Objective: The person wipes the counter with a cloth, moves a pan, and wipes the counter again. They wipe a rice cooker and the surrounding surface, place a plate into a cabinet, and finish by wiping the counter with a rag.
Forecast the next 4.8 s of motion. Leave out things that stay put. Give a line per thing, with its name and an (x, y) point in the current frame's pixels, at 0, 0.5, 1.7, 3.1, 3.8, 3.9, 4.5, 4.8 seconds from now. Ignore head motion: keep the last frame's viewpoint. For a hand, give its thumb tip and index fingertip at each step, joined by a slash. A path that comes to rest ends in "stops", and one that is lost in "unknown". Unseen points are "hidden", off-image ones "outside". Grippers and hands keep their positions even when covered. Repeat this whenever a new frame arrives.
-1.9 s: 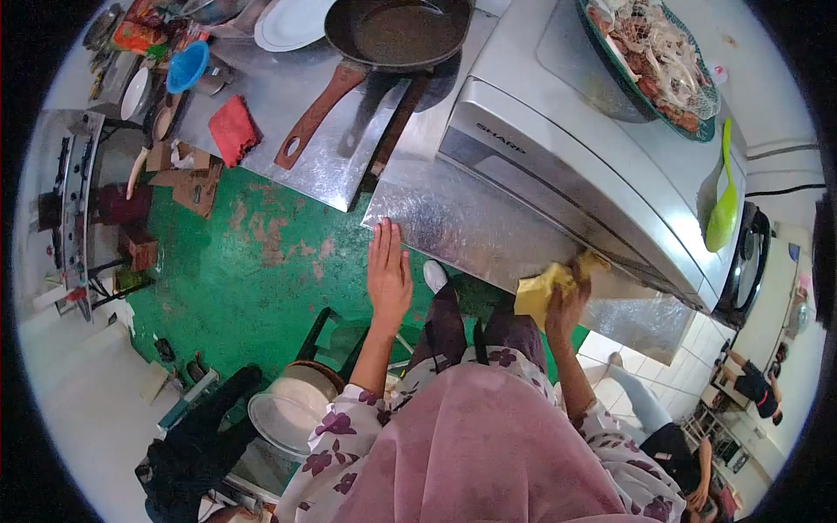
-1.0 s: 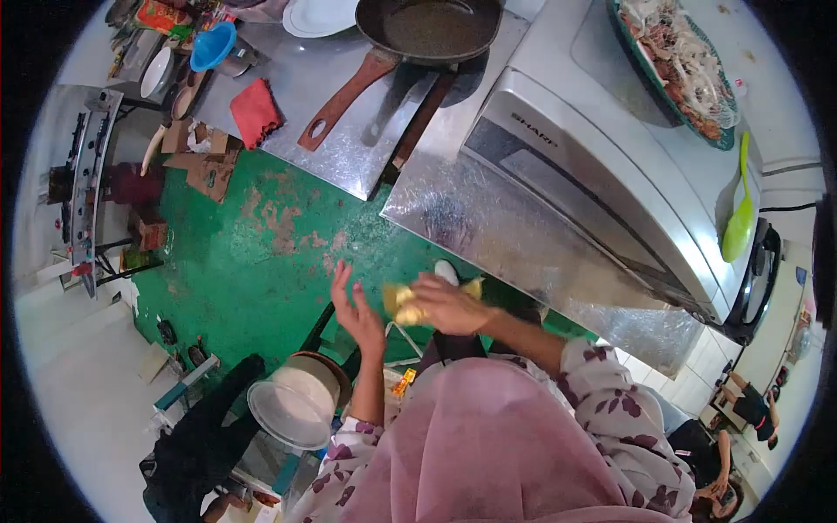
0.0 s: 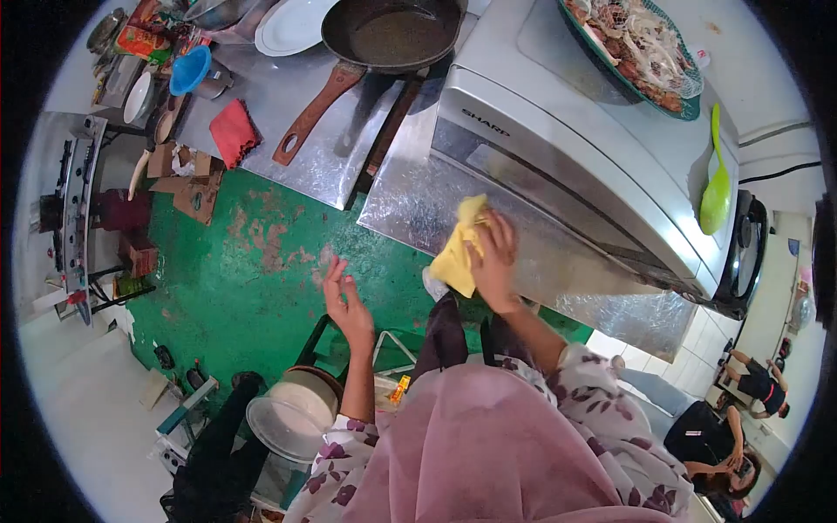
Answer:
yellow cloth: (459, 251) (471, 318) (445, 263) (417, 209) (392, 207) (393, 206) (389, 60) (406, 65)
dark frying pan with wood-look handle: (391, 29) (391, 29) (392, 21) (269, 29) (241, 77) (241, 82) (237, 95) (240, 97)
dark green flat pan with brown handle: (418, 78) (418, 78) (418, 78) (357, 92) (313, 112) stops
left hand: (347, 277)/(345, 263) (337, 273)/(335, 258) (348, 98)/(342, 106) (221, 142)/(219, 153) (213, 194)/(216, 203) (215, 198)/(217, 206) (218, 210)/(221, 222) (218, 206)/(222, 218)
right hand: (473, 249)/(475, 225) (486, 313)/(487, 290) (456, 280)/(455, 258) (381, 138)/(395, 126) (388, 179)/(395, 161) (404, 187)/(412, 172) outside (391, 26)/(393, 5)

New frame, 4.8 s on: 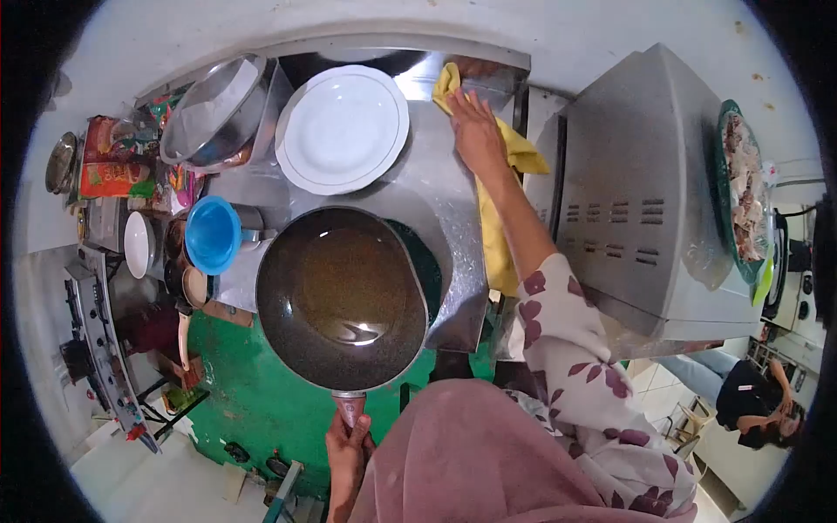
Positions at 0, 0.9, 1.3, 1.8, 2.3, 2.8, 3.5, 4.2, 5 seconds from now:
yellow cloth: (497, 183) (501, 204) (501, 204) (502, 215) (508, 285) (508, 355) (498, 345) (505, 325) (542, 353)
dark frying pan with wood-look handle: (341, 299) (347, 306) (342, 311) (343, 311) (348, 299) (420, 243) (383, 259) (450, 198) (498, 154)
dark green flat pan with brown handle: (424, 271) (424, 271) (424, 271) (424, 271) (424, 271) (424, 271) (482, 260) (523, 146) (550, 212)
left hand: (365, 412)/(360, 409) (372, 418)/(370, 414) (370, 422)/(367, 418) (371, 423)/(368, 418) (375, 417)/(371, 410) (418, 396)/(410, 391) (391, 408)/(384, 402) (435, 349)/(430, 353) (485, 272)/(477, 279)
right hand: (457, 124)/(452, 95) (469, 161)/(444, 141) (467, 153)/(444, 133) (471, 183)/(449, 162) (497, 340)/(475, 329) (515, 359)/(516, 350) (476, 287)/(476, 286) (523, 211)/(517, 213) (583, 357)/(571, 345)

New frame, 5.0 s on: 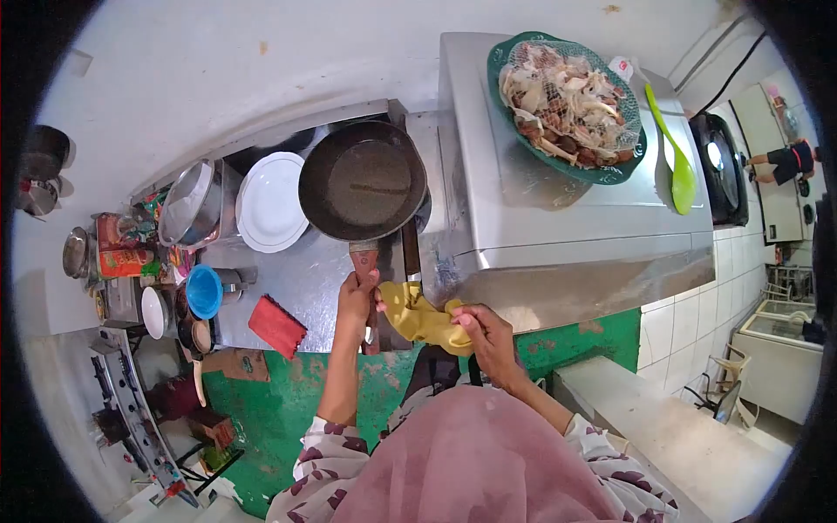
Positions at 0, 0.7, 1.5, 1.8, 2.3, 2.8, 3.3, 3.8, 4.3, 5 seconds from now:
yellow cloth: (424, 320) (498, 344) (491, 329) (562, 332) (631, 331) (714, 298) (713, 289) (715, 277) (712, 265) (714, 263)
lime green rice spoon: (676, 162) (676, 162) (682, 147) (749, 207) (784, 266) (743, 229) (727, 219) (727, 217) (734, 227) (726, 214)
left hand: (374, 269)/(375, 277) (486, 361)/(468, 323) (468, 353)/(455, 334) (576, 349)/(575, 320) (643, 348)/(646, 331) (732, 301)/(729, 288) (732, 290)/(725, 277) (716, 280)/(716, 266) (716, 254)/(714, 246) (716, 252)/(715, 242)
right hand: (463, 317)/(458, 311) (515, 375)/(509, 345) (677, 181)/(698, 146) (749, 234)/(761, 201) (786, 278)/(787, 264) (750, 241)/(747, 227) (736, 228)/(733, 218) (736, 228)/(734, 217) (737, 217)/(735, 212) (735, 194)/(733, 190)

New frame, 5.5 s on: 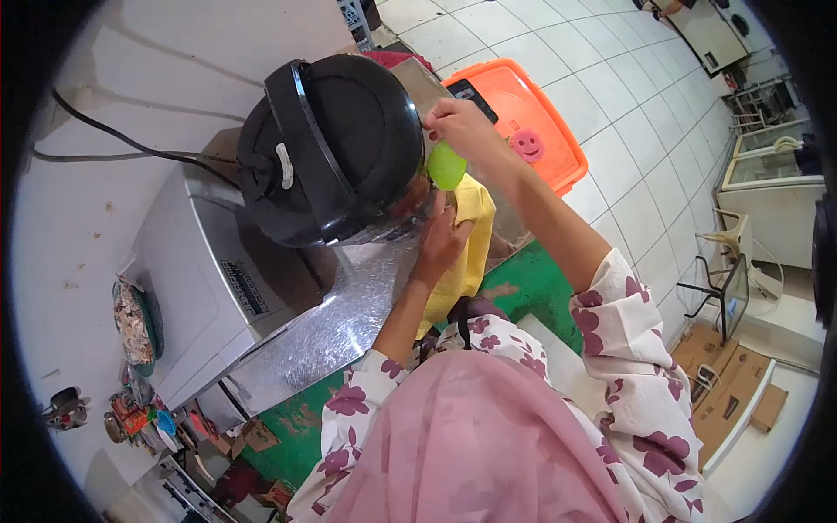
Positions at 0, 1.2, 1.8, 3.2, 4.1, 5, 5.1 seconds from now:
yellow cloth: (468, 243) (453, 261) (455, 266) (454, 265) (448, 272) (398, 327) (401, 321)
lime green rice spoon: (446, 166) (495, 130) (476, 133) (463, 147) (450, 160) stops
left hand: (470, 223)/(468, 198) (451, 273)/(449, 268) (450, 276)/(450, 270) (449, 280)/(445, 275) (438, 276)/(442, 265) (399, 341)/(401, 326) (411, 347)/(411, 328)
right hand: (432, 124)/(428, 126) (501, 140)/(513, 147) (478, 148)/(484, 122) (449, 181)/(459, 152) (444, 169)/(442, 161) (510, 303)/(514, 294) (469, 321)/(468, 304)

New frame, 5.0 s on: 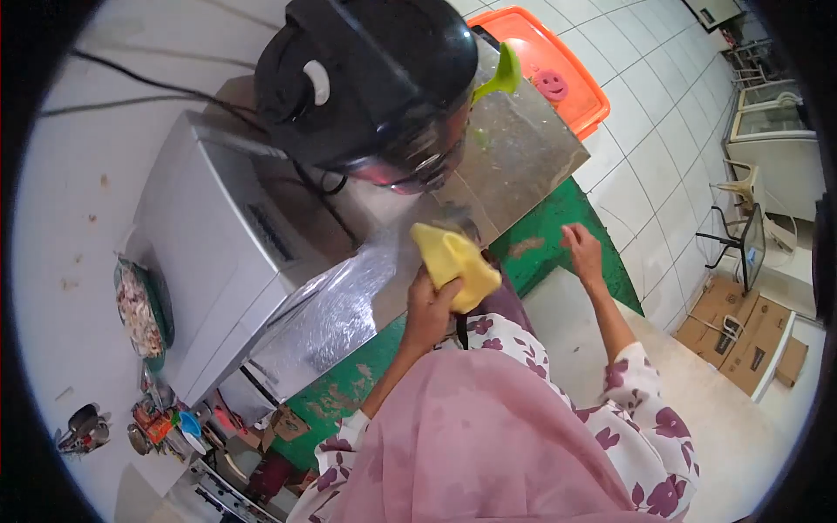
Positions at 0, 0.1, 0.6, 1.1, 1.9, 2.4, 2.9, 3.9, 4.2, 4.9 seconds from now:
yellow cloth: (456, 264) (462, 253) (538, 171) (371, 324) (436, 268) (406, 246) (413, 284) (381, 242) (355, 233) (319, 150)
black power cord: (190, 93) (190, 93) (190, 93) (190, 93) (190, 93) (190, 93) (190, 93) (182, 105) (133, 112) (111, 153)
left hand: (459, 280)/(459, 263) (477, 282)/(475, 260) (381, 341)/(380, 324) (356, 349)/(358, 339) (349, 348)/(353, 341) (348, 338)/(350, 331) (325, 342)/(322, 325) (194, 89)/(205, 101) (94, 119)/(109, 110) (147, 147)/(130, 137)
right hand: (559, 238)/(560, 230) (531, 251)/(526, 234) (548, 139)/(561, 127) (386, 346)/(378, 334) (399, 285)/(392, 273) (414, 238)/(414, 224) (413, 277)/(409, 246) (382, 249)/(365, 223) (325, 210)/(306, 191) (297, 133)/(290, 125)

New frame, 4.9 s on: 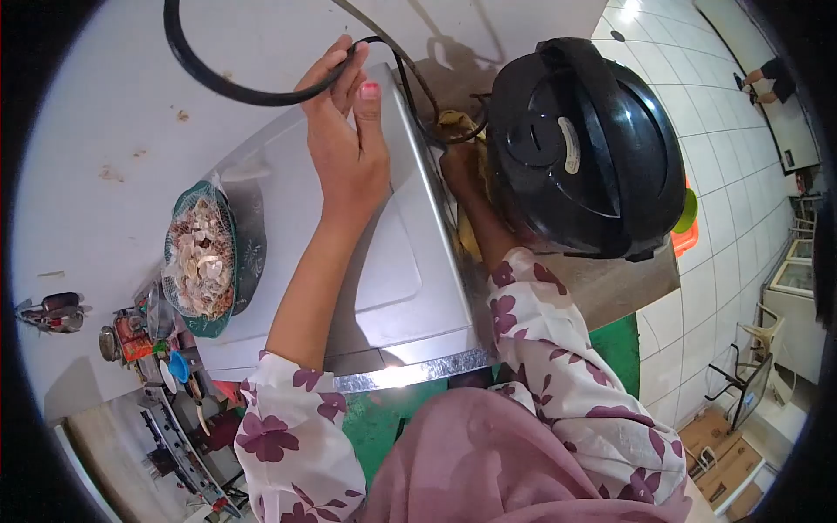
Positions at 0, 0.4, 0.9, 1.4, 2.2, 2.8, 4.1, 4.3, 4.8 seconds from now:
yellow cloth: (464, 177) (478, 198) (498, 315) (462, 215) (460, 195) (521, 365) (391, 436) (469, 369) (425, 353)
black power cord: (351, 55) (355, 59) (362, 57) (370, 48) (377, 54) (399, 74) (455, 241) stops
left hand: (369, 84)/(341, 51) (383, 84)/(361, 50) (389, 88)/(360, 50) (391, 85)/(365, 51) (399, 84)/(370, 48) (407, 90)/(388, 62) (302, 421)/(280, 401) (325, 425)/(312, 410) (392, 442)/(386, 430)
right hand: (450, 148)/(444, 135) (459, 211)/(449, 193) (496, 353)/(487, 333) (456, 172)/(456, 146) (464, 221)/(460, 200) (550, 384)/(542, 364) (396, 430)/(384, 417) (493, 384)/(491, 360) (426, 376)/(416, 363)

